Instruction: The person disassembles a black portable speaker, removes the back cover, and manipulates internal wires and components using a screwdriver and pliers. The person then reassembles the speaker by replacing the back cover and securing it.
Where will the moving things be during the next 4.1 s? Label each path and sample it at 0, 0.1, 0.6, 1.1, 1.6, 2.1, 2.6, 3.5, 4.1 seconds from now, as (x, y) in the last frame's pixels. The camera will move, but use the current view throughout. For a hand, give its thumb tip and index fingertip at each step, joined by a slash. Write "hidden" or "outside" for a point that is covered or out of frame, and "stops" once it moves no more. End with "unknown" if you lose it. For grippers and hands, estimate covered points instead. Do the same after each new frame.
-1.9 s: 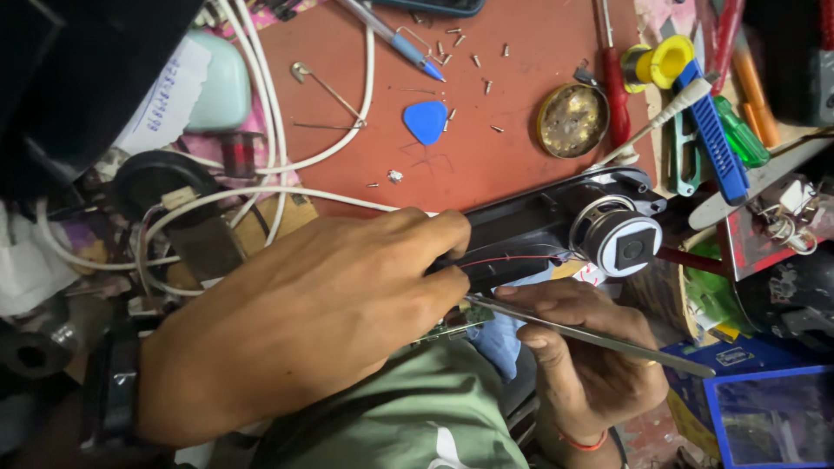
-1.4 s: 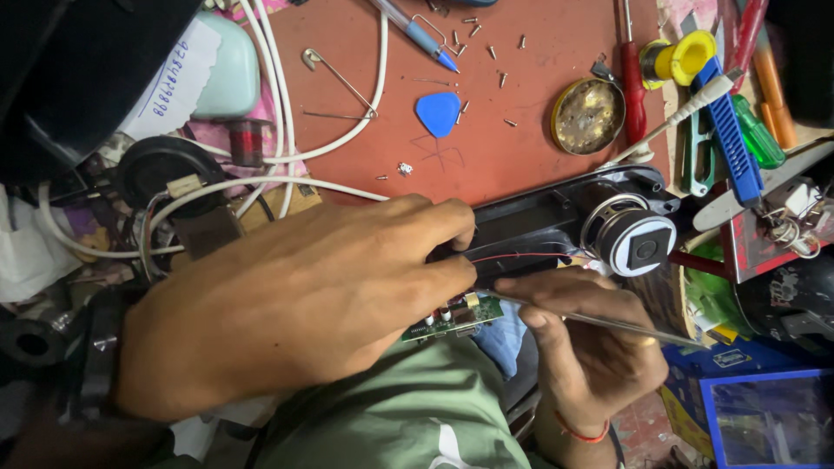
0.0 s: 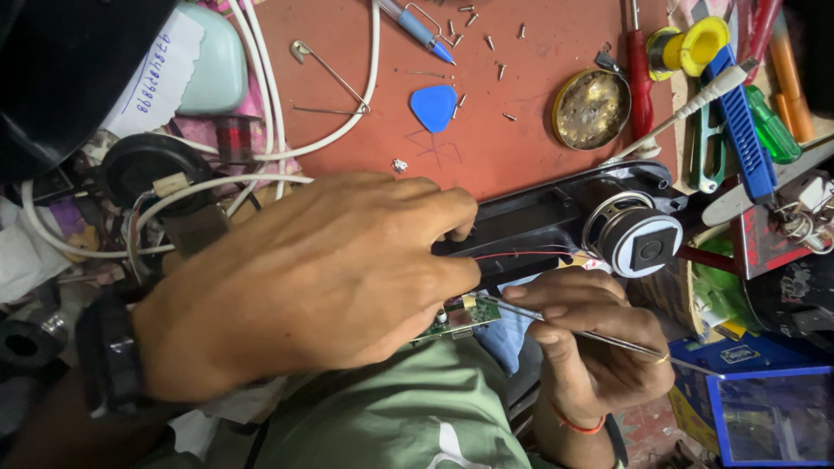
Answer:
metal tweezers: (602, 339) (602, 339) (590, 336) (600, 330) (587, 322) (590, 314) (595, 318) (606, 330) (596, 320)
black speaker panel with drivers, battery and circuit board: (485, 240) (489, 238) (501, 233) (497, 235) (497, 231) (497, 229) (495, 228) (497, 236) (492, 235)
left hand: (439, 305)/(434, 290) (444, 306)/(426, 291) (443, 302)/(444, 279) (436, 303)/(445, 286) (415, 304)/(438, 282) (437, 308)/(452, 268) (424, 295)/(448, 278) (460, 313)/(457, 292) (413, 316)/(442, 287)
right hand: (536, 316)/(562, 310) (531, 314)/(556, 308) (523, 307)/(546, 303) (536, 311)/(564, 301) (519, 301)/(551, 292) (525, 293)/(556, 284) (527, 299)/(553, 292) (538, 310)/(569, 302) (525, 302)/(556, 292)

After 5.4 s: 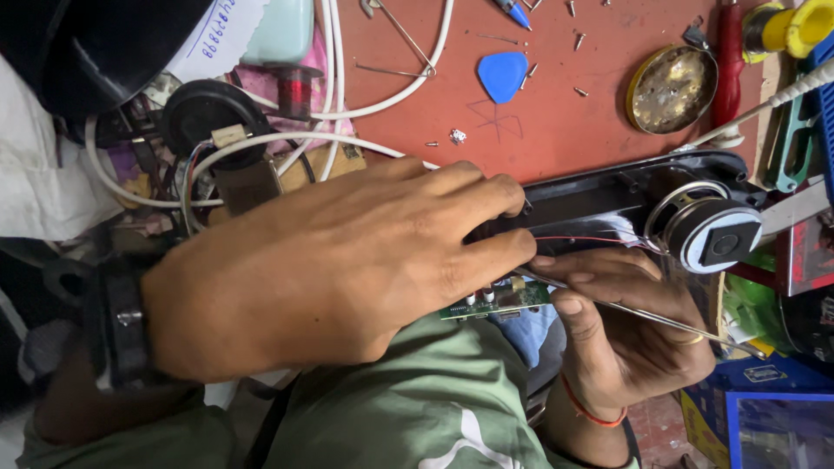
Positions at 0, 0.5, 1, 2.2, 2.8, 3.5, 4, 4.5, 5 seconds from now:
metal tweezers: (639, 313) (649, 319) (652, 324) (657, 331) (652, 334) (635, 343) (632, 338) (636, 347) (646, 344)
black speaker panel with drivers, battery and circuit board: (537, 219) (534, 220) (549, 222) (552, 221) (560, 222) (557, 223) stops
left hand: (438, 285)/(508, 250) (413, 293)/(498, 258) (498, 294)/(498, 277) (499, 298)/(490, 275) (481, 302)/(464, 279) (474, 310)/(459, 284) (468, 314)/(454, 291) (469, 306)/(459, 283) (488, 301)/(477, 274)
right hand: (561, 280)/(587, 280) (574, 291)/(611, 287) (571, 294)/(608, 290) (582, 301)/(612, 295) (584, 308)/(619, 302) (562, 301)/(580, 299) (565, 310)/(585, 301) (560, 313)/(583, 303) (567, 310)/(593, 302)

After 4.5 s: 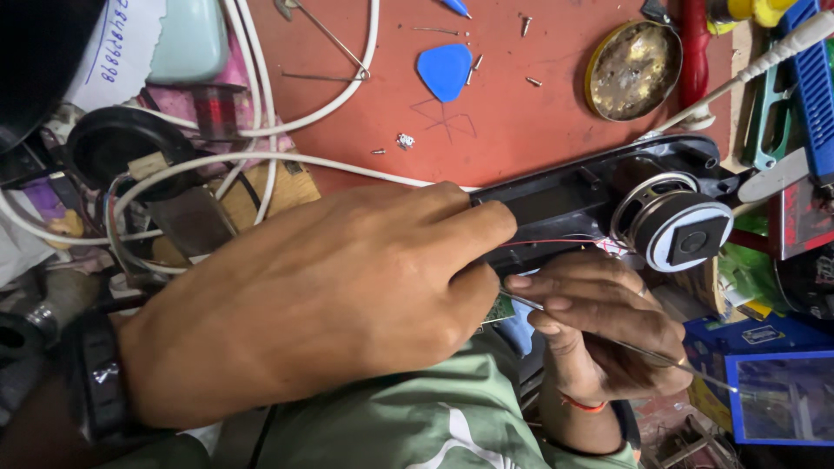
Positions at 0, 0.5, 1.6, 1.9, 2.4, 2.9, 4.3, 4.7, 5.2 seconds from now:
metal tweezers: (618, 343) (627, 339) (626, 334) (624, 333) (617, 322) (622, 327) (629, 332) (629, 336) (629, 341)
left hand: (439, 315)/(427, 293) (458, 311)/(446, 282) (459, 310)/(448, 284) (462, 308)/(464, 272) (438, 310)/(435, 288) (453, 310)/(442, 290) (469, 310)/(441, 293) (464, 321)/(437, 293) (468, 308)/(463, 275)
right hand: (538, 312)/(563, 299) (545, 309)/(572, 297) (545, 296)/(568, 289) (540, 294)/(572, 289) (542, 289)/(573, 281) (546, 297)/(577, 289) (556, 301)/(587, 294) (554, 305)/(580, 297) (550, 309)/(574, 298)

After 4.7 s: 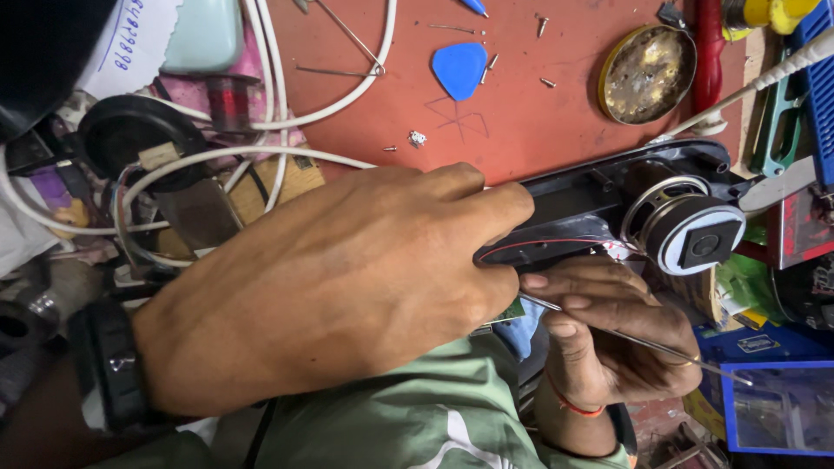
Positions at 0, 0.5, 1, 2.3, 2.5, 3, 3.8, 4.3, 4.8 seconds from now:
metal tweezers: (633, 340) (633, 345) (626, 356) (661, 362) (703, 374) (689, 366) (618, 298) (616, 314) (621, 324)
black speaker panel with drivers, battery and circuit board: (537, 221) (541, 220) (537, 222) (505, 231) (509, 234) (453, 246) stops
left hand: (470, 321)/(442, 293) (474, 308)/(470, 275) (457, 314)/(446, 287) (432, 315)/(448, 281) (441, 328)/(441, 286) (460, 385)/(472, 352) (512, 405)/(487, 320) (489, 334)/(462, 310) (454, 316)/(467, 309)
right hand: (559, 308)/(584, 300) (554, 311)/(579, 301) (538, 319)/(562, 309) (589, 327)/(624, 315) (652, 346)/(671, 332) (621, 329)/(654, 313) (539, 276)/(578, 270) (557, 295)/(594, 286) (560, 296)/(595, 293)

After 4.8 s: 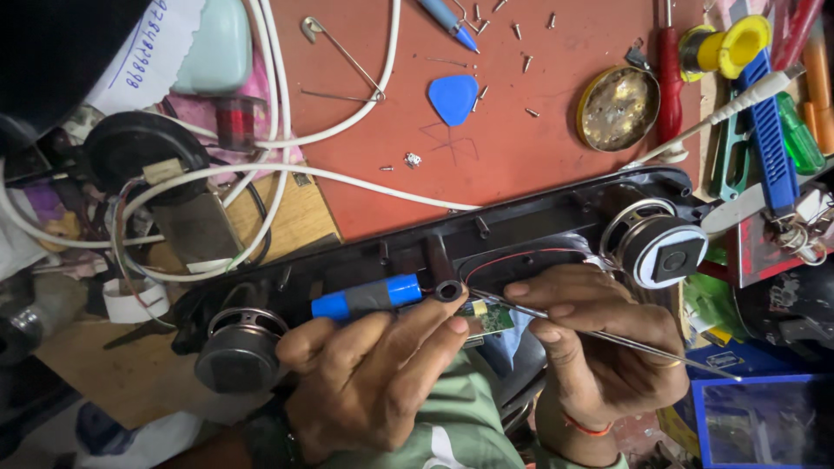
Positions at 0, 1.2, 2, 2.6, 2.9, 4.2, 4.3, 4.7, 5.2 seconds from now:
metal tweezers: (602, 336) (802, 19) (795, 14) (785, 7) stops
black speaker panel with drivers, battery and circuit board: (440, 261) (391, 253) (394, 253) (434, 245) (438, 242) (436, 250) stops
left hand: (441, 332)/(455, 324) (398, 310)/(405, 282) (409, 299)/(410, 295) (446, 298)/(437, 290) (459, 301)/(449, 287) (462, 305)/(460, 294) (456, 306)/(456, 294) (449, 296)/(443, 313) (448, 301)/(447, 292)
right hand: (544, 311)/(576, 308) (724, 84)/(771, 59) (619, 103)/(609, 64) (620, 214)/(615, 188) (510, 286)/(498, 258) (496, 291)/(487, 257) (488, 283)/(485, 253) (491, 282)/(489, 255) (490, 281)/(494, 252)

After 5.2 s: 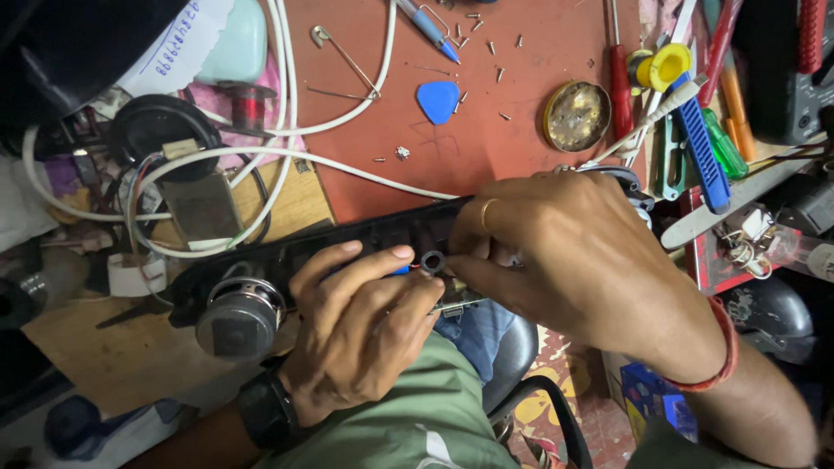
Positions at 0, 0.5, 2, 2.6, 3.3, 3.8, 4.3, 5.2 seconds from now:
black speaker panel with drivers, battery and circuit board: (420, 242) (418, 240) (421, 244) (422, 233) (414, 212) (407, 212) stops
black speaker back cover: (72, 42) (72, 42) (72, 42) (72, 42) (72, 42) (72, 42) outside outside
left hand: (431, 295)/(430, 283) (426, 296)/(434, 280) (410, 349)/(366, 337) (293, 330)/(241, 224) (292, 306)/(233, 224) (255, 283)/(147, 153) outside (110, 125)/outside
right hand: (469, 273)/(473, 247) (463, 272)/(458, 247) (477, 280)/(459, 254) (589, 268)/(669, 184) (613, 195)/(628, 124) (666, 172)/(780, 120) (682, 213)/(818, 188) (699, 215)/(812, 202)

